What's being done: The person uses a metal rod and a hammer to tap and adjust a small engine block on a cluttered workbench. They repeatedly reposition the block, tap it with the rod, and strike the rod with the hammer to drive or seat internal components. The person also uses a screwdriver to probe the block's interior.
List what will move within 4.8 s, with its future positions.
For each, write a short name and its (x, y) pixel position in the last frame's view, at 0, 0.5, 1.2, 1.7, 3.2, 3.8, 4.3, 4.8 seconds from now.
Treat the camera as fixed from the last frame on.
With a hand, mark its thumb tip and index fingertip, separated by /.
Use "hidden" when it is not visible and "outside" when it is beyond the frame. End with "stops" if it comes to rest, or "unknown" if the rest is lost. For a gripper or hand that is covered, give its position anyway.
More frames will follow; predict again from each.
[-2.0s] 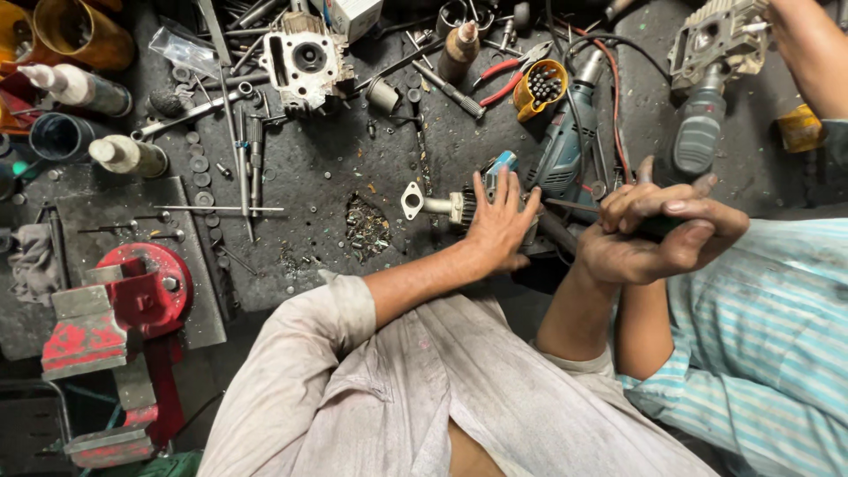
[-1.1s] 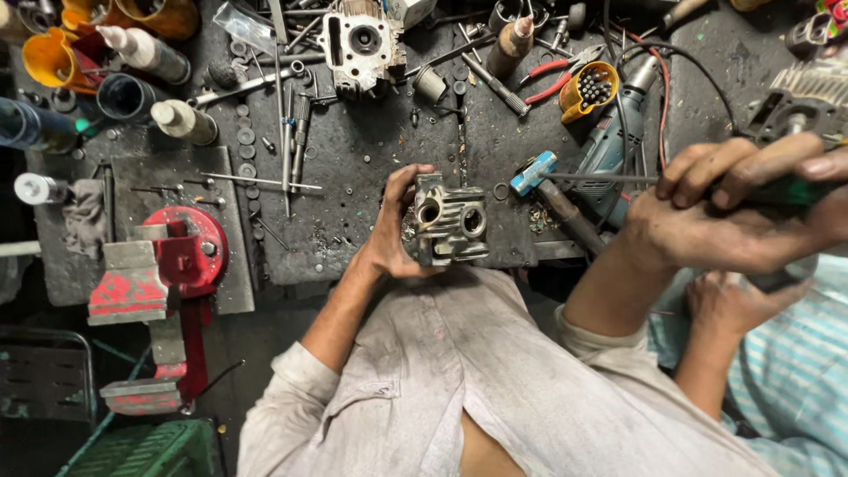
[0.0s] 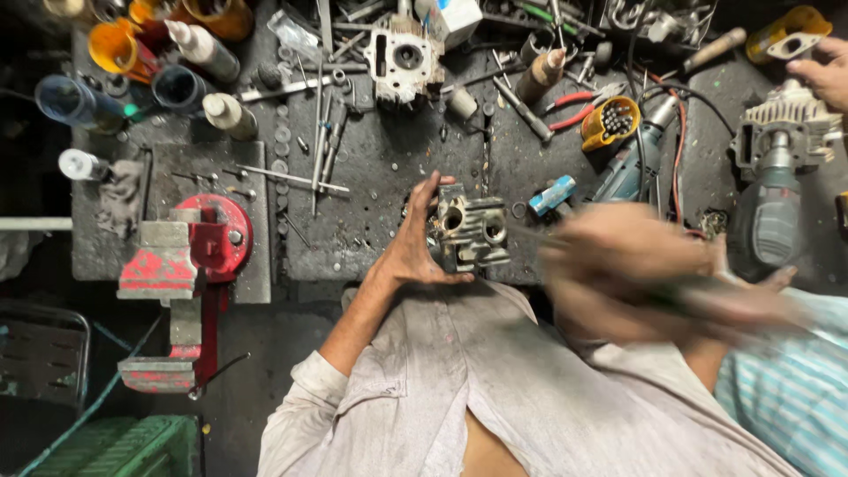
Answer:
small finned metal engine block: (470, 229) (462, 233) (464, 242) (465, 240) hidden (481, 205) (483, 220) (488, 231)
long green-handled screwdriver: (629, 276) (584, 256) (539, 239) (555, 257) (527, 219) (519, 280) (503, 264) (561, 298)
left hand: (469, 282)/(433, 174) (466, 282)/(429, 183) (464, 287)/(431, 190) (468, 289)/(429, 194) (491, 242)/(468, 170) (482, 249)/(465, 176) (493, 266)/(468, 187) (497, 284)/(470, 193)
right hand: (684, 313)/(666, 271) (644, 295)/(642, 256) (624, 297)/(586, 258) (702, 333)/(642, 292) (487, 230)/(551, 243) (542, 328)/(551, 318) (542, 336)/(548, 322) (588, 355)/(579, 328)

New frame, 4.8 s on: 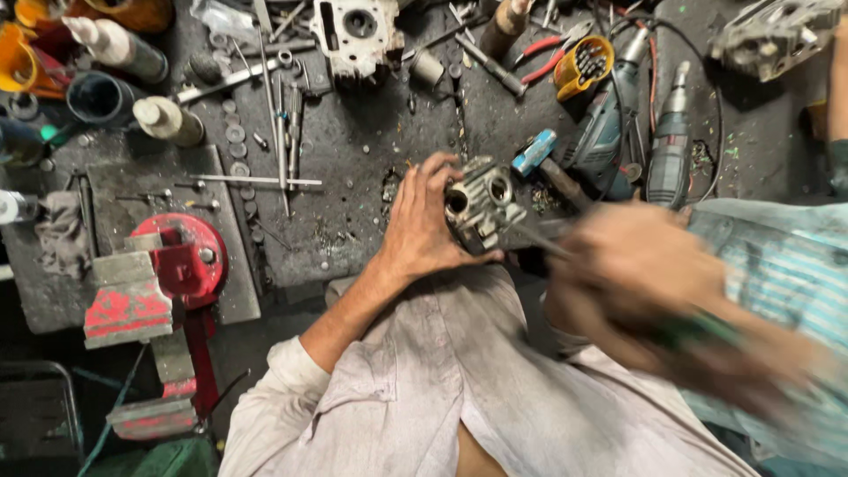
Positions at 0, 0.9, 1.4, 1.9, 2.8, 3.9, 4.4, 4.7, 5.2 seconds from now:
small finned metal engine block: (481, 204) (462, 188) (476, 201) (491, 203) (473, 179) (471, 181) (484, 191) (481, 185) (488, 190)
long green-handled screwdriver: (596, 272) (506, 215) (524, 200) (571, 230) (519, 250) (543, 208) (576, 244) (548, 219) (589, 242)
left hand: (498, 257)/(457, 166) (489, 233)/(434, 145) (495, 248)/(461, 159) (500, 254)/(478, 162) (475, 224)/(461, 146) (489, 227)/(448, 138) (493, 236)/(453, 152) (500, 231)/(454, 144) (500, 235)/(459, 150)
right hand: (642, 332)/(620, 300) (635, 291)/(620, 264) (568, 228)/(541, 201) (663, 300)/(587, 266) (550, 294)/(500, 260) (643, 272)/(578, 235) (687, 316)/(620, 250) (582, 256)/(585, 245) (698, 305)/(605, 277)

